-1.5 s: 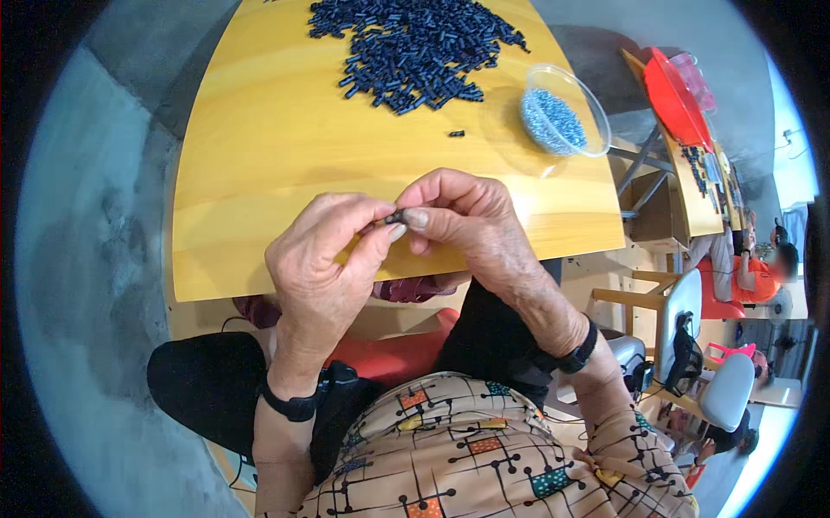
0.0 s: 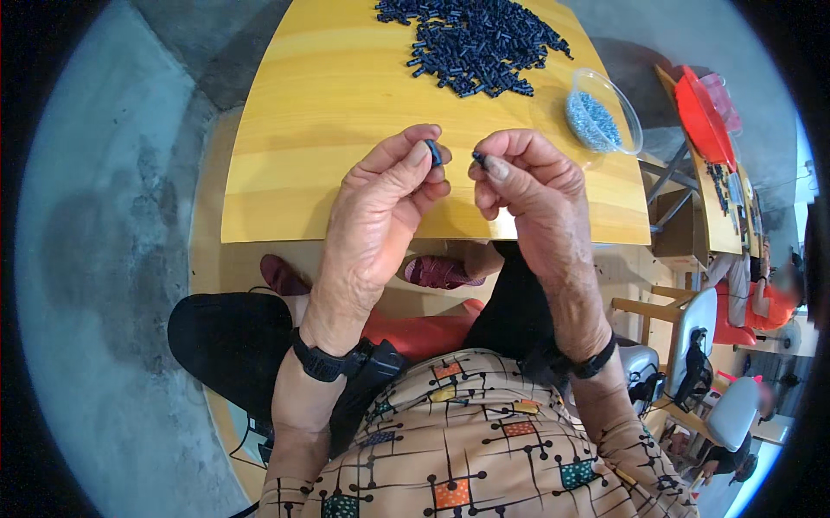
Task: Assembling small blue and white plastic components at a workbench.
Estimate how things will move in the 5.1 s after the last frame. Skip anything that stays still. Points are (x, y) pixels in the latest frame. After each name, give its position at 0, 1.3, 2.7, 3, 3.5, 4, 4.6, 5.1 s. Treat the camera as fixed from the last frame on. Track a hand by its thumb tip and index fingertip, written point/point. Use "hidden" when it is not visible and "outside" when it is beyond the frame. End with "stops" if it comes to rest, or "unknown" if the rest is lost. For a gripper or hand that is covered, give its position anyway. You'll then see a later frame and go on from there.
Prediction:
dark blue plastic housing: (433, 153) (443, 178) (483, 217) (486, 218) (486, 218) (472, 194) (462, 180) (462, 184)
dark blue plastic plunger: (479, 158) (503, 136) (510, 99) stops
small metal spring: hidden hidden hidden hidden (608, 105) (575, 142) (500, 182) (494, 189)
left hand: (418, 154)/(432, 133) (444, 187)/(443, 160) (480, 222)/(485, 212) (484, 220)/(489, 206) (482, 222)/(489, 209) (461, 203)/(471, 179) (460, 192)/(462, 165) (457, 197)/(460, 169)
right hand: (490, 161)/(481, 152) (514, 141)/(510, 133) (586, 113)/(587, 106) (599, 107)/(596, 105) (625, 106)/(615, 101) (591, 149)/(567, 122) (523, 175)/(492, 159) (512, 182)/(486, 173)

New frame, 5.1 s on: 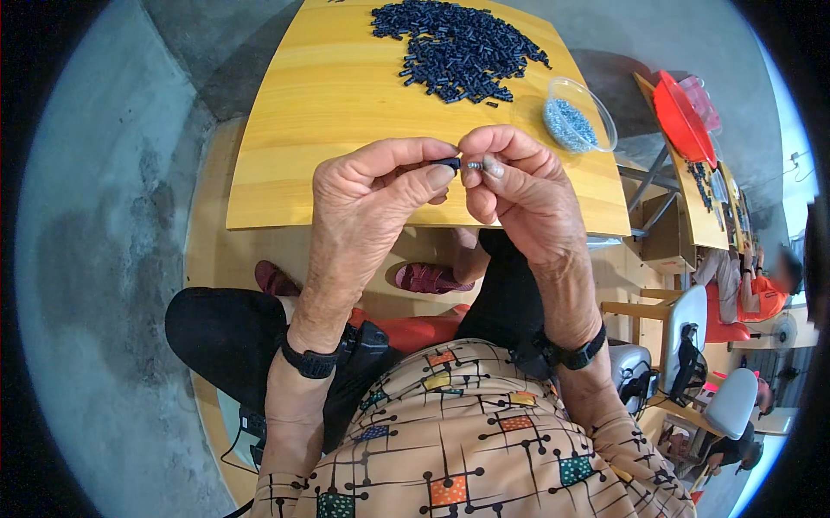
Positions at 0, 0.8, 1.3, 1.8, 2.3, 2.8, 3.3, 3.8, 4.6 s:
dark blue plastic housing: (447, 163) (455, 167) (457, 165) (459, 170) (467, 178) (468, 178) (464, 174) (465, 174) (471, 179)
small metal spring: (475, 166) (477, 168) (482, 171) (488, 173) (494, 177) (494, 180) (488, 176) (497, 166) hidden
left hand: (443, 173)/(446, 151) (449, 172)/(444, 155) (451, 177)/(448, 156) (453, 182)/(450, 161) (462, 185)/(460, 167) (463, 186)/(463, 167) (459, 184)/(459, 165) (458, 186)/(457, 166) (464, 189)/(465, 165)
right hand: (489, 159)/(468, 153) (497, 162)/(473, 149) (499, 165)/(474, 150) (504, 173)/(480, 157) (513, 175)/(487, 162) (510, 178)/(487, 167) (502, 176)/(481, 160) (505, 168)/(493, 149) (484, 186)/(487, 169)

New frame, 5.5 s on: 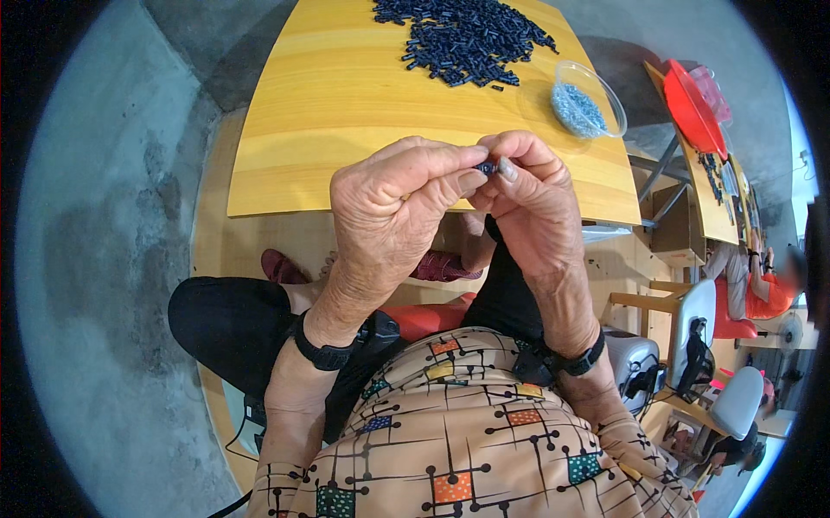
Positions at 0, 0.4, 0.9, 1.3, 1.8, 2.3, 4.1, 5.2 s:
dark blue plastic housing: (484, 168) (488, 175) (484, 172) (485, 175) (468, 170) (460, 167) (460, 130) (442, 137)
small metal spring: (494, 168) (493, 171) (492, 174) (492, 177) (476, 172) (464, 169) (464, 130) (444, 138)
left hand: (475, 181)/(477, 153) (478, 187)/(480, 165) (473, 178)/(475, 160) (474, 181)/(478, 163) (464, 171)/(468, 159) (451, 168)/(455, 156) (444, 133)/(454, 118) (431, 139)/(436, 126)
right hand: (505, 163)/(495, 145) (499, 168)/(487, 147) (507, 171)/(489, 145) (501, 172)/(486, 147) (485, 171)/(476, 148) (538, 131)/(525, 110) (586, 72)/(575, 68) (578, 89)/(575, 85)

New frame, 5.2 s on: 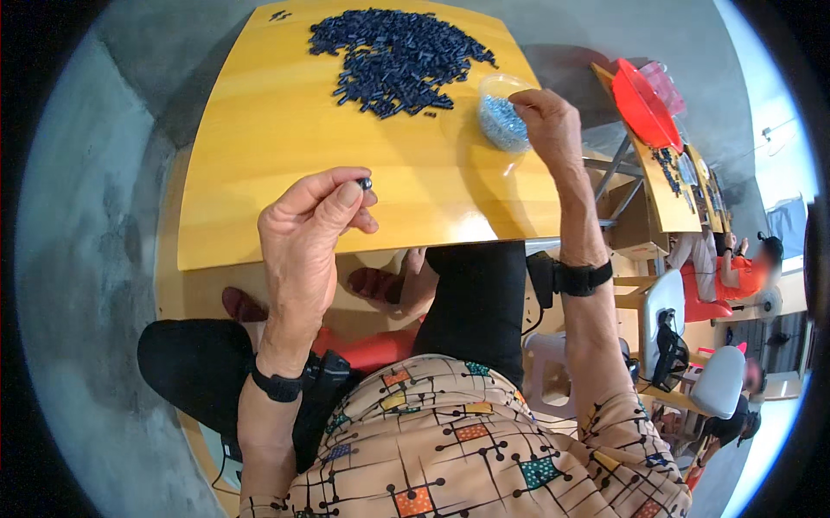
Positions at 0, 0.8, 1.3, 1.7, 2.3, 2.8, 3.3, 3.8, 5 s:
dark blue plastic housing: (364, 184) (336, 174) (337, 172) (337, 187) (355, 203) (367, 210) (378, 217) (390, 229) (387, 214)
dark blue plastic plunger: (429, 114) (429, 114) (404, 142) (369, 186) (374, 206) (381, 213) (384, 220) (396, 231) (398, 227)
small metal spring: (367, 184) (339, 174) (339, 172) (342, 186) hidden hidden hidden hidden hidden
left hand: (353, 188)/(360, 171) (325, 182)/(332, 163) (325, 179)/(331, 163) (326, 193)/(332, 173) (346, 207)/(349, 185) (357, 216)/(359, 200) (368, 222)/(370, 206) (378, 230)/(381, 216) (369, 229)/(392, 217)
right hand: (519, 105)/(516, 100) (439, 121)/(440, 106) (440, 112)/(440, 110) (378, 181)/(376, 170) (388, 206)/(380, 190) (393, 212)/(395, 200) (397, 217)/(401, 206) (400, 238)/(406, 217) (399, 253)/(372, 196)

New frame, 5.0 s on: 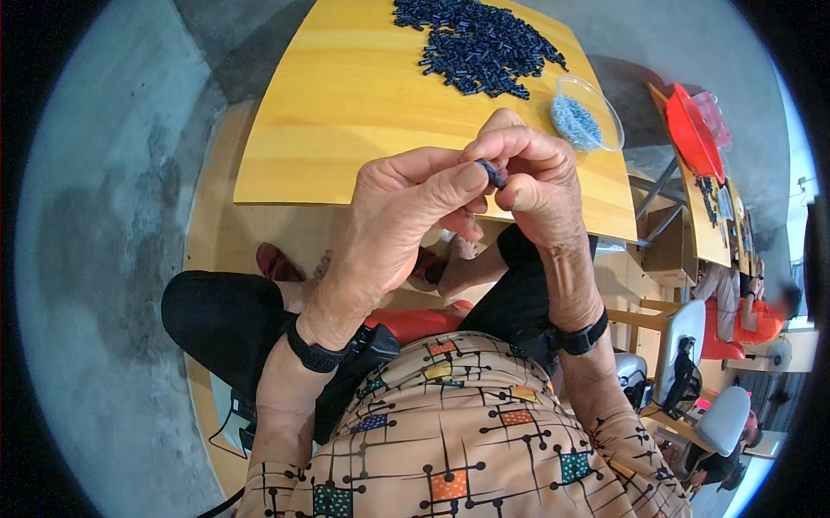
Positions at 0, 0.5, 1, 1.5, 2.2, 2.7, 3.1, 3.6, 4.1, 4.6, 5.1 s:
dark blue plastic housing: (486, 168) (465, 161) (499, 221) hidden hidden hidden hidden hidden hidden (631, 103) (640, 110)
dark blue plastic plunger: (498, 180) (485, 186) (518, 250) hidden hidden hidden hidden hidden hidden hidden hidden
left hand: (472, 175)/(485, 174) (469, 164)/(482, 168) (495, 239)/(510, 226) (448, 164)/(464, 181) (469, 182)/(460, 211) (447, 148)/(447, 169) (434, 137)/(454, 146) (414, 230)/(419, 238) (358, 275)/(380, 280) (386, 248)/(398, 231) (428, 213)/(434, 206)
right hand: (495, 204)/(472, 150) (473, 226)/(448, 159) (495, 306)/(466, 232) (469, 172)/(438, 177) (477, 186)/(441, 199) (469, 143)/(428, 161) (484, 116)/(452, 123) (635, 102)/(633, 98) unknown

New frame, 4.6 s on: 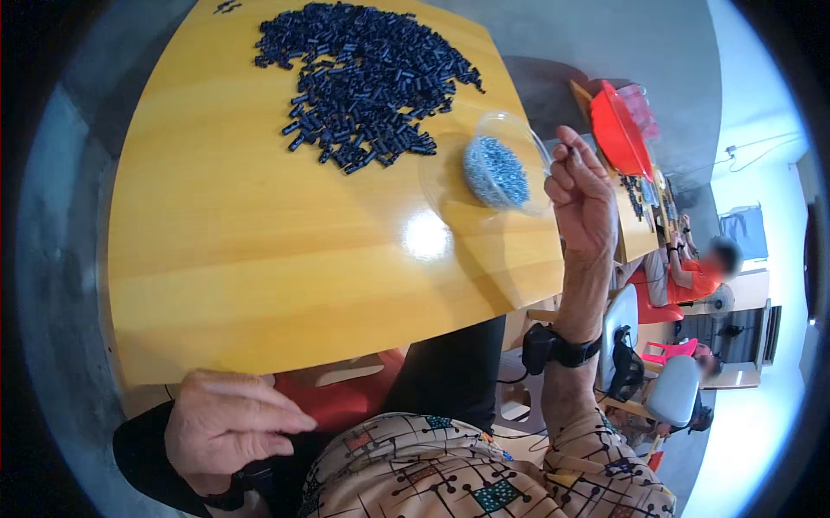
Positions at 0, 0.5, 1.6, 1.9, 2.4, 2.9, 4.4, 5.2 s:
dark blue plastic housing: (572, 152) (586, 165) hidden hidden hidden hidden hidden hidden
dark blue plastic housing: hidden hidden hidden hidden hidden (367, 223) (337, 224) (347, 232)
dark blue plastic plunger: hidden hidden hidden hidden hidden hidden (384, 151) (373, 243)
left hand: (305, 457)/(308, 428) (333, 403)/(337, 385) (325, 349)/(332, 331) (327, 329)/(332, 309) (327, 298)/(332, 279) (335, 256)/(334, 233) (318, 227)/(332, 217) (332, 246)/(342, 225)
right hand: (576, 157)/(562, 131) (591, 166)/(576, 146) (573, 194)/(564, 178) (385, 168)/(383, 154) (358, 196)/(365, 190) (373, 229)/(377, 220) (393, 155)/(396, 149) (383, 243)/(369, 211)

